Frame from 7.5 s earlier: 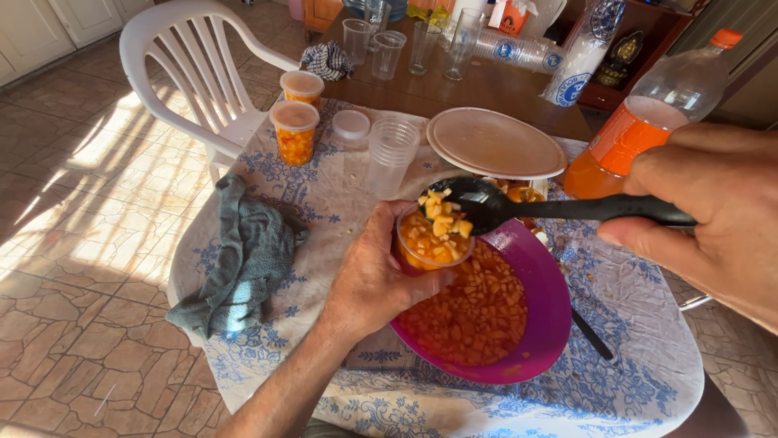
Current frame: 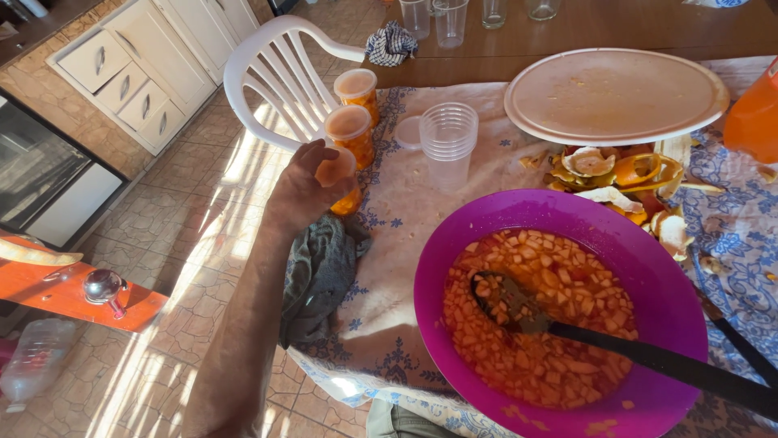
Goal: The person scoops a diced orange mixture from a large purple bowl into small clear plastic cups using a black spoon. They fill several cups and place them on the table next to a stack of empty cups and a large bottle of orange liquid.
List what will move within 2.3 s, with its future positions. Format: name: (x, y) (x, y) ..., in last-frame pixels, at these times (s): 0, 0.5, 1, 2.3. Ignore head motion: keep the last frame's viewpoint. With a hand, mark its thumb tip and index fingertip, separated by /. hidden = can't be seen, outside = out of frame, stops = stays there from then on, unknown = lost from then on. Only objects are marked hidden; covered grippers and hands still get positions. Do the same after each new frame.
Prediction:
round plastic lid: (334, 165) (341, 169) hidden (325, 178)
left hand: (358, 182)/(339, 152) (363, 208)/(354, 150) (358, 200)/(356, 156) (434, 146)/(448, 141)

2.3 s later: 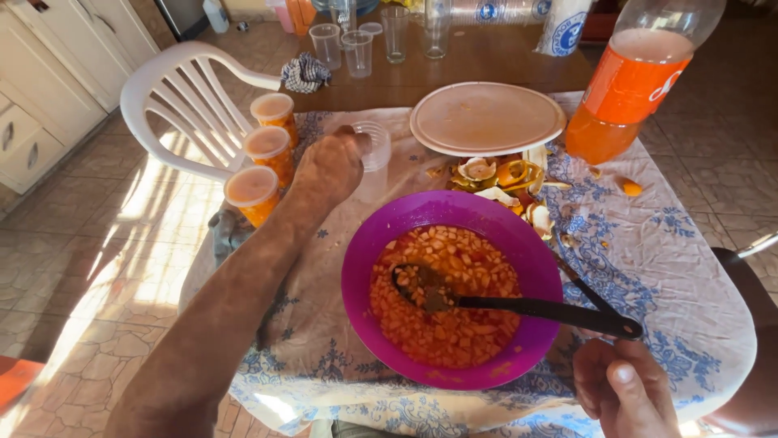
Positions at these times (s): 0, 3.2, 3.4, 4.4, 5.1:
black serving spoon: (517, 305) (534, 275) (531, 281) (583, 209) (619, 212)
clear plastic cup: (368, 150) hidden (318, 337) (378, 239) (400, 247)
right hand: (618, 367)/(603, 364) (570, 279)/(552, 261) (568, 277)/(547, 269) (718, 139)/(655, 170) outside

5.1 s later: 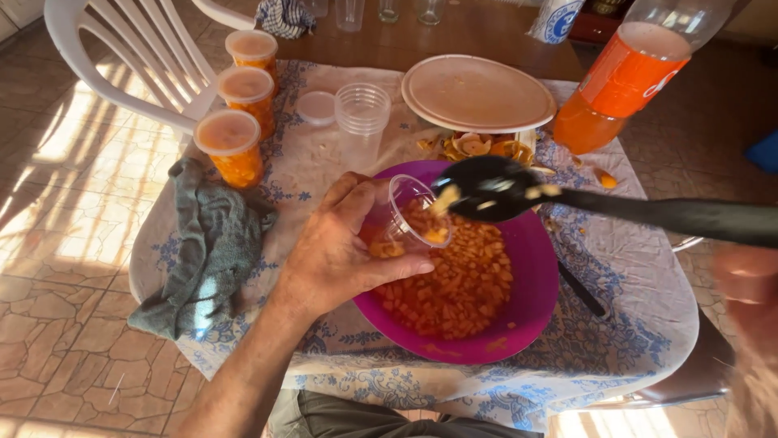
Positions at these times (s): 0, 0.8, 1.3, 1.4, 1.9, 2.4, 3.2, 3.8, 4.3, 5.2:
black serving spoon: (614, 204) (550, 253) (620, 218) (626, 202) (557, 183) (581, 235) (564, 252) (560, 169) (600, 217) (538, 261)
left hand: (428, 267)/(402, 201) (435, 270)/(413, 189) (428, 264)/(405, 190) (427, 268)/(405, 192) (428, 273)/(403, 195) (430, 272)/(406, 195) (433, 262)/(404, 186) (430, 273)/(403, 189) (429, 271)/(394, 199) (433, 259)/(396, 187)
right hand: outside (624, 223)/(595, 232) (763, 175)/(712, 202) outside/(732, 202) (719, 127)/(660, 136) (651, 207)/(630, 216) (660, 213)/(624, 226) (699, 95)/(650, 124) (740, 237)/(709, 245) (627, 236)/(596, 242)

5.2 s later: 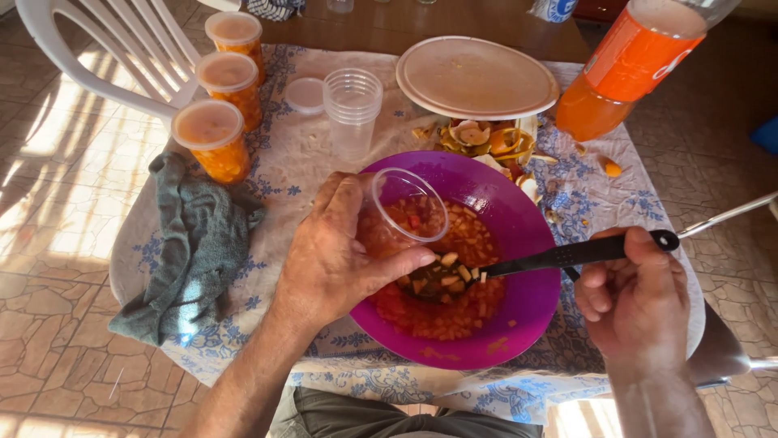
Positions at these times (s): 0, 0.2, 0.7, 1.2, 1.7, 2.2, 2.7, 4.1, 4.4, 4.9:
black serving spoon: (541, 259) (567, 249) (615, 170) (594, 187) (562, 257) (556, 260) (572, 242) (605, 237) (577, 249) (561, 256)
left hand: (428, 261)/(387, 183) (426, 253)/(385, 180) (425, 262)/(389, 185) (424, 263)/(384, 189) (423, 260)/(376, 191) (425, 259)/(376, 194) (425, 259)/(372, 193) (417, 261)/(365, 198) (426, 260)/(374, 193) (427, 259)/(375, 190)
right hand: (637, 233)/(602, 240) (680, 218)/(641, 228) outside/(767, 91) (760, 179)/(737, 243) (659, 234)/(625, 247) (649, 235)/(610, 247) (675, 215)/(640, 222) (759, 199)/(724, 226) (680, 220)/(642, 233) (647, 230)/(610, 244)

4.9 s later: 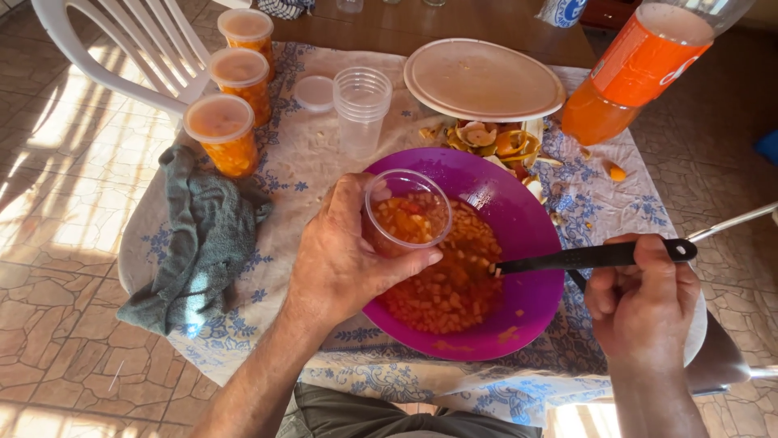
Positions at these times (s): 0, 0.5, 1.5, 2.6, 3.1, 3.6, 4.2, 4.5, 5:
black serving spoon: (565, 259) (601, 235) (602, 168) (570, 262) (571, 252) (634, 188) (589, 146) (618, 228) (580, 258)
right hand: (651, 236)/(614, 248) (716, 209)/(678, 216) outside (661, 239)/(622, 254) (672, 227)/(636, 235) outside/(760, 181) outside/(753, 69) (771, 200)/(761, 234) (649, 233)/(621, 250)

